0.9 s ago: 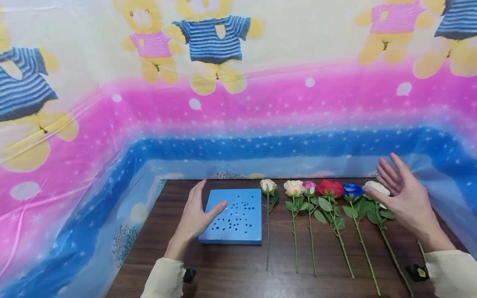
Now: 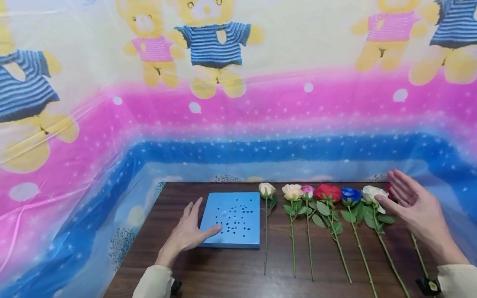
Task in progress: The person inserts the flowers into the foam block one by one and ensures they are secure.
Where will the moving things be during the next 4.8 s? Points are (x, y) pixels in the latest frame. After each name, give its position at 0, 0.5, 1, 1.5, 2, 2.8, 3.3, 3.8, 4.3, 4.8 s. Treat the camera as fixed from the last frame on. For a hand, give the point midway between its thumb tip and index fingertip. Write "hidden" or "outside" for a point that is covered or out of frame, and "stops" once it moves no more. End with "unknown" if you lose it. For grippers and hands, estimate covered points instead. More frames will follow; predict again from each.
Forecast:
left hand: (207, 208) (209, 215) stops
right hand: (375, 181) (375, 183) (380, 194) (391, 202) (405, 216) (395, 224) (396, 231) stops

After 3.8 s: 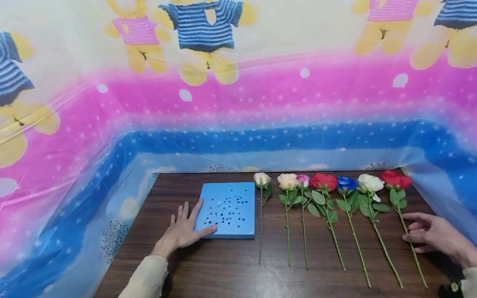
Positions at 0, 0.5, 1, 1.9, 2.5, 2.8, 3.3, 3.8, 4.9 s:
red rose with long stem: (399, 213) (399, 212) (408, 208) (414, 182) (414, 170) (407, 164) (392, 157) (370, 152) (323, 149)
right hand: (390, 222) (389, 222) (390, 219) (393, 191) (392, 177) (385, 173) (371, 167) (352, 161) (310, 157)

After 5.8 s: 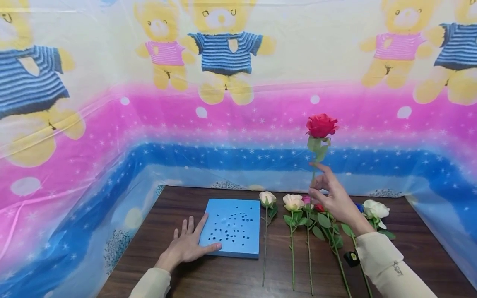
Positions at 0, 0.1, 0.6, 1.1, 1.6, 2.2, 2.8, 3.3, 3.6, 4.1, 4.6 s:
red rose with long stem: (315, 166) (312, 166) (298, 166) (291, 165) (278, 164) (266, 165) (255, 166) (248, 166) (244, 165) (237, 165) (226, 165)
right hand: (301, 174) (299, 174) (286, 175) (279, 174) (266, 173) (255, 174) (245, 175) (239, 175) (235, 175) (227, 175) (218, 175)

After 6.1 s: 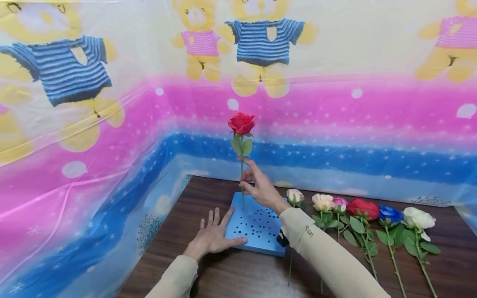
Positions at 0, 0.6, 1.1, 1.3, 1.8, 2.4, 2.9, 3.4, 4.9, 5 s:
right hand: (234, 170) (233, 173) (233, 173) (233, 173) (235, 174) (236, 173) (240, 169) (253, 166) (301, 156) (304, 156)

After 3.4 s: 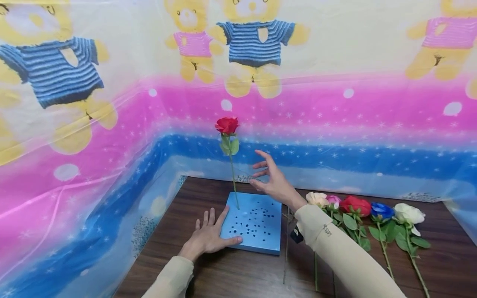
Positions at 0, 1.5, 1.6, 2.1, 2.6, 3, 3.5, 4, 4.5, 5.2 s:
right hand: (247, 165) (294, 155) (297, 155) (316, 154) (329, 155) (344, 155) (366, 152) (389, 157) (404, 159) (418, 165)

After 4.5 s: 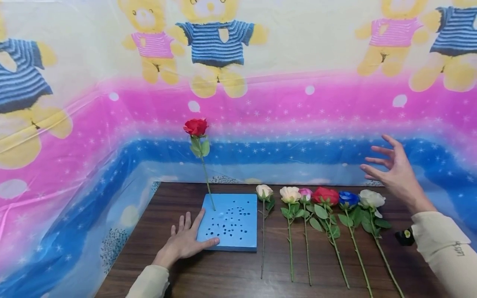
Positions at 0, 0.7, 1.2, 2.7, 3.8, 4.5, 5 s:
right hand: (362, 150) (374, 154) (372, 168) (368, 216) (365, 228) (362, 231) (364, 227)

